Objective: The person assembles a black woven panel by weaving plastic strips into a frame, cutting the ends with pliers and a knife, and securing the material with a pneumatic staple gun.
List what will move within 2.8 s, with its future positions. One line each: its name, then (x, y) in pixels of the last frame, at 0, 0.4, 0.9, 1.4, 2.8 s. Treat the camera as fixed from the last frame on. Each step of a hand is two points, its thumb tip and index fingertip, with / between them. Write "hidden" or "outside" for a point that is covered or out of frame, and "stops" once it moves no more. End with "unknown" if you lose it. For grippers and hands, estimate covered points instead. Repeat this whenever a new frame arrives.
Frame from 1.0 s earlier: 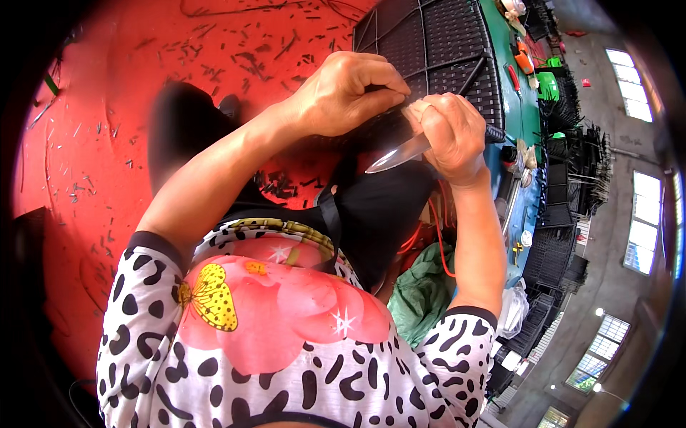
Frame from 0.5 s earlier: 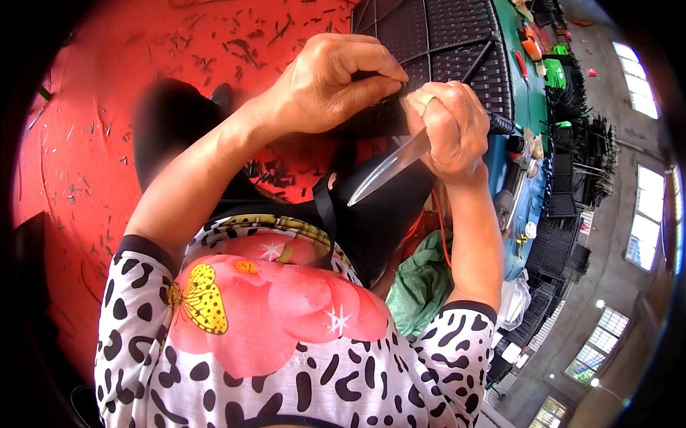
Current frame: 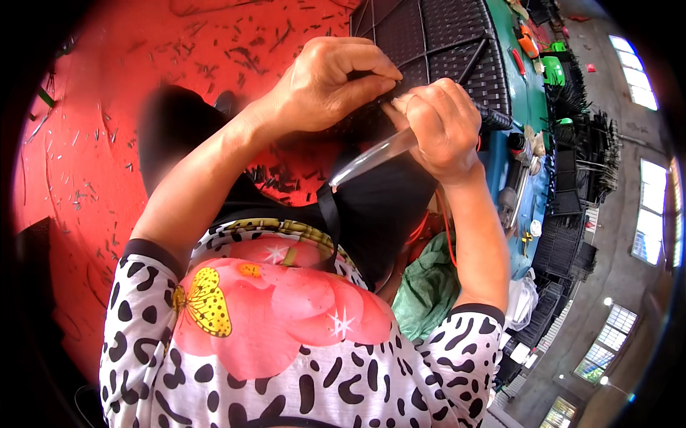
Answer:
steel-bladed knife: (399, 142) (420, 151) (438, 148) (399, 115) (433, 115)
right hand: (394, 100)/(408, 102) (404, 97)/(421, 104) (389, 110)/(413, 105) (394, 110)/(407, 97) (399, 90)/(426, 80)

